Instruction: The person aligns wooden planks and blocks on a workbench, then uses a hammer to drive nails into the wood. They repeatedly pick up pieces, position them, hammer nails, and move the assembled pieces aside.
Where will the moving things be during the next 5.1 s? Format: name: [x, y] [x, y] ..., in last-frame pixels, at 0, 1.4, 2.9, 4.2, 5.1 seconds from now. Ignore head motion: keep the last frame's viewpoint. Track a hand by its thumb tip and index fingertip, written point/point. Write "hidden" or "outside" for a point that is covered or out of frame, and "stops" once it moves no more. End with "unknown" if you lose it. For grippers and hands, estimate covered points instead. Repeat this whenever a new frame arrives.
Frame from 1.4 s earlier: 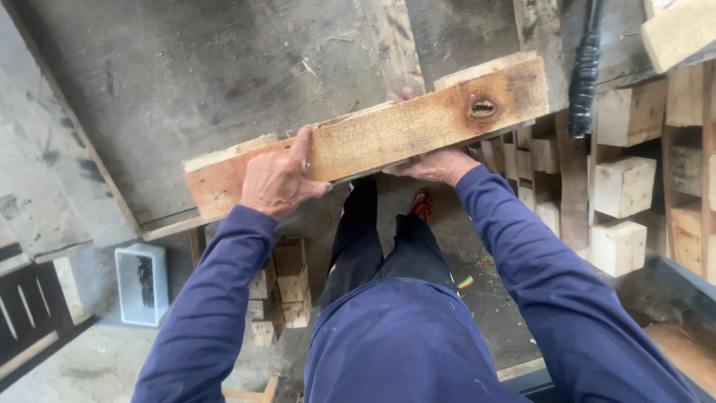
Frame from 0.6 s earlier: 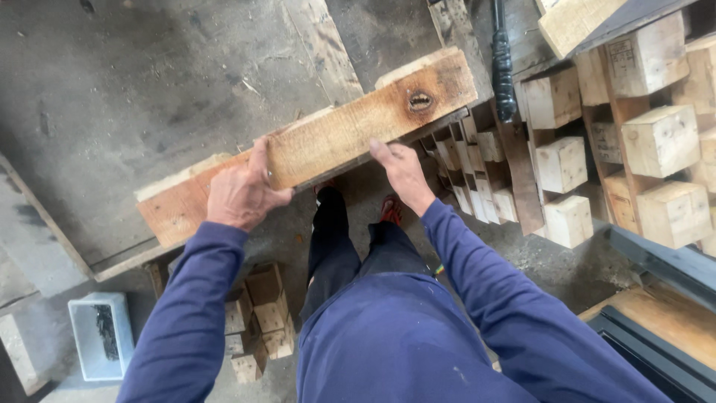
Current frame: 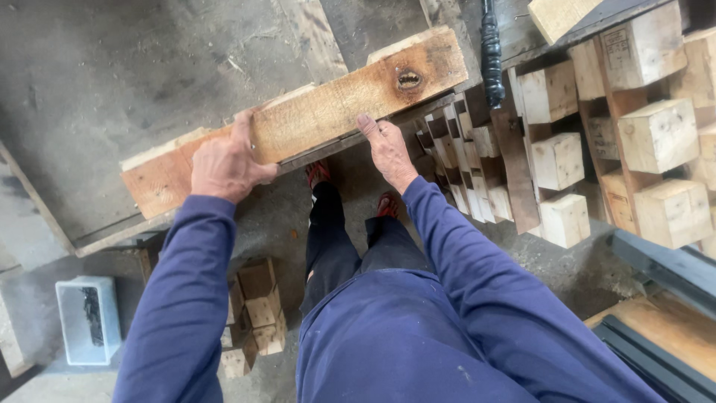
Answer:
left hand: [275, 170]/[245, 118] [287, 169]/[245, 104] [237, 187]/[195, 121] [168, 101]/[170, 97] [272, 171]/[236, 117]
right hand: [359, 114]/[376, 144] [330, 164]/[339, 111] [361, 128]/[320, 130] [241, 202]/[249, 169] [228, 191]/[239, 172]

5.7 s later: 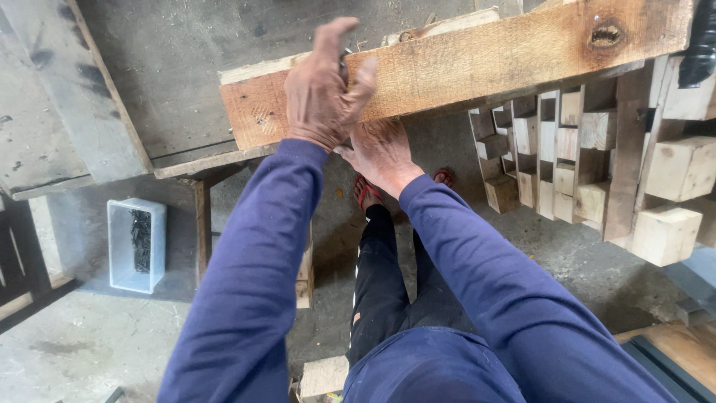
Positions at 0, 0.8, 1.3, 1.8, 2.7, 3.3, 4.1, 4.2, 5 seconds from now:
knotted orange plank with blocks: [453, 65] [433, 71] [427, 67] [445, 58] [440, 57] [431, 68] stops
black-handled claw hammer: [701, 45] [701, 45] [701, 45] [701, 45] [701, 45] [701, 45] [684, 133] [589, 153] [568, 127]
left hand: [368, 58]/[348, 23] [337, 43]/[340, 45] [330, 43]/[334, 43] [331, 111]/[335, 101] [390, 111]/[356, 39] [340, 145]/[344, 137] [450, 88]/[453, 99] [467, 59]/[463, 65] [495, 44]/[492, 32]
right hand: [335, 152]/[355, 131] [457, 129]/[499, 74] [445, 119]/[477, 72] [581, 98]/[587, 80] [461, 101]/[451, 11] outside [631, 195]/[603, 186] [565, 218]/[545, 206] [539, 193]/[528, 194]

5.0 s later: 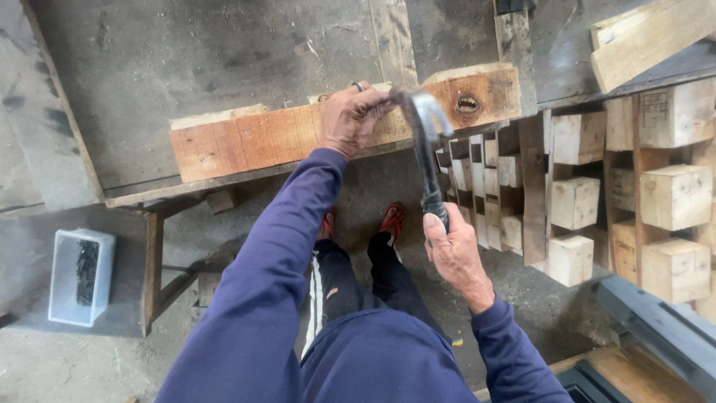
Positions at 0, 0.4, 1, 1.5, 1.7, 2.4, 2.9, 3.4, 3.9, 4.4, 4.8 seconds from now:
black-handled claw hammer: [427, 168] [646, 307] [621, 253] [606, 219] [436, 162] [408, 179] [390, 184] [383, 197] [381, 200] [405, 241] [376, 204]
handful of nails: hidden hidden hidden [321, 85] [321, 77] [314, 122] [299, 147] hidden hidden hidden hidden
left hand: [393, 106]/[391, 98] [339, 73]/[338, 43] [317, 63]/[321, 56] [323, 65]/[317, 49] [326, 62]/[320, 51] [288, 84]/[310, 85] [286, 104]/[293, 117] [332, 116]/[330, 105] [343, 125]/[344, 114] [324, 97]/[321, 79] [253, 73]/[246, 65]
right hand: [429, 217]/[427, 219] [550, 275]/[533, 232] [695, 322]/[653, 262] [532, 251]/[517, 217] [440, 190]/[442, 193] [419, 217]/[417, 227] [402, 217]/[401, 228] [397, 232]/[397, 242] [394, 235]/[396, 243] [423, 267]/[408, 246] [399, 226]/[397, 234]

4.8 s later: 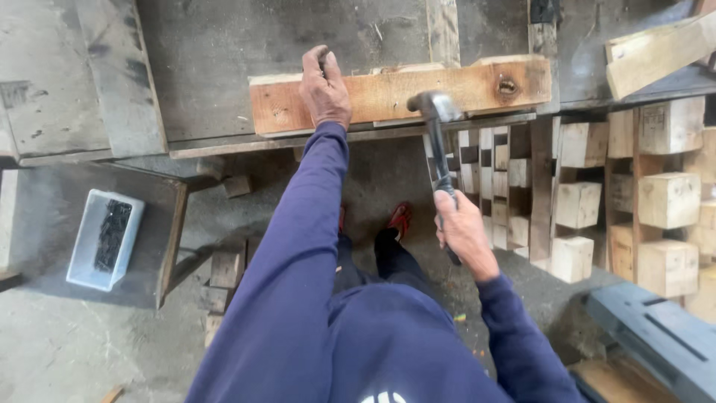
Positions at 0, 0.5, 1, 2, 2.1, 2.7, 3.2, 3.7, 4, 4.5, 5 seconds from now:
knotted orange plank with blocks: [401, 95] [402, 95] [403, 95] [378, 122] [376, 131] [380, 127] [488, 86] [591, 204] [589, 255] [606, 232] [578, 233]
black-handled claw hammer: [440, 162] [469, 165] [626, 224] [468, 26] [463, 30] [473, 35] stops
bunch of thin pale planks: [663, 54] [663, 54] [663, 54] [663, 54] [663, 54] [663, 54] [663, 54] [663, 54] [680, 66] [683, 69] outside
left hand: [330, 47]/[323, 40] [333, 44]/[333, 46] [334, 48]/[334, 50] [351, 102]/[349, 90] [336, 96]/[330, 100] [332, 102]/[322, 113] outside [634, 60]/[594, 42] [632, 105]/[609, 66] [632, 97]/[620, 85] [614, 79]/[593, 72]
right hand: [444, 195]/[438, 205] [444, 192]/[443, 189] [535, 212]/[506, 189] [494, 60]/[504, 42] [494, 54]/[499, 31] [412, 95]/[420, 91] [536, 109]/[535, 118] [602, 242]/[592, 249] [583, 290]/[574, 298] [601, 270]/[591, 274] [587, 274]/[579, 284]

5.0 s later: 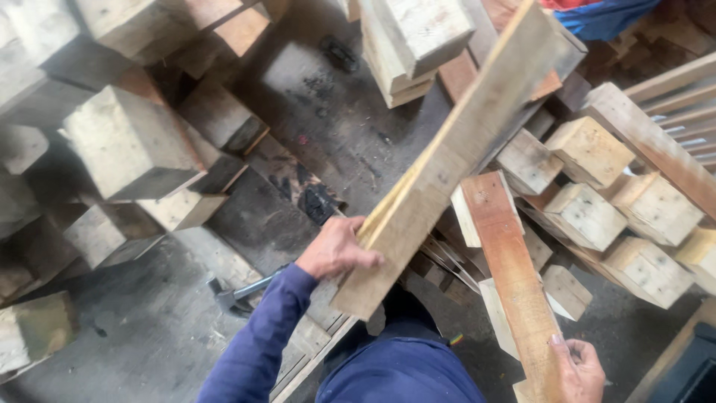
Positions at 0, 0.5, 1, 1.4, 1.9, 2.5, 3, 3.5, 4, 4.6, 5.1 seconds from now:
knotted orange plank with blocks: [518, 297] [407, 199] [342, 109] stops
bunch of thin pale planks: [453, 157] [487, 204] [473, 202] [552, 176] [539, 114] [483, 203] stops
left hand: [380, 259]/[376, 232] [372, 341]/[365, 312] [383, 332]/[382, 298] [491, 264]/[474, 262] [416, 276]/[414, 284] [323, 269]/[329, 261] [182, 366]/[183, 354] [265, 347]/[271, 336] outside/[274, 399] outside outside
right hand: [556, 336]/[559, 345] [434, 226]/[431, 200] [450, 183]/[434, 179] [529, 225]/[519, 217] [536, 143]/[576, 111] [368, 276]/[357, 268] [287, 276]/[278, 267] [254, 379]/[250, 366] outside outside outside

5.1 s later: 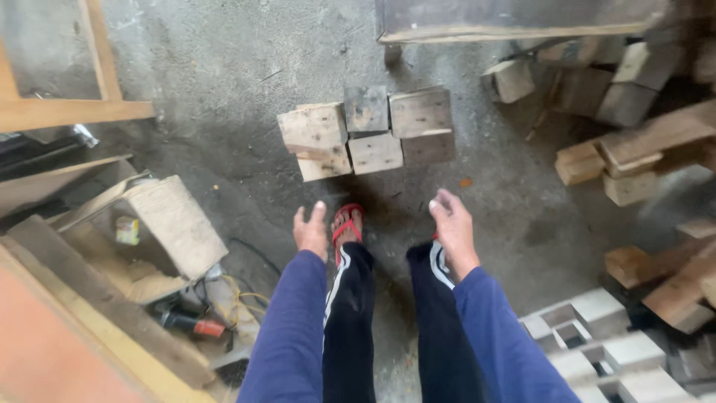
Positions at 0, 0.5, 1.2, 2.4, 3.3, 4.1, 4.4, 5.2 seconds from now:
pale wood block with dark stains: [323, 163] [321, 169] [345, 211] outside outside outside outside outside
whitish wood block: [375, 152] [375, 152] [417, 222] outside outside outside outside outside
brown wood block: [427, 148] [424, 157] [493, 230] outside outside outside outside outside
left hand: [323, 188]/[301, 190] [307, 157]/[312, 159] [322, 230]/[321, 223] outside outside outside outside outside
right hand: [425, 186]/[435, 169] [430, 130]/[433, 119] [525, 233]/[534, 220] outside outside outside outside outside

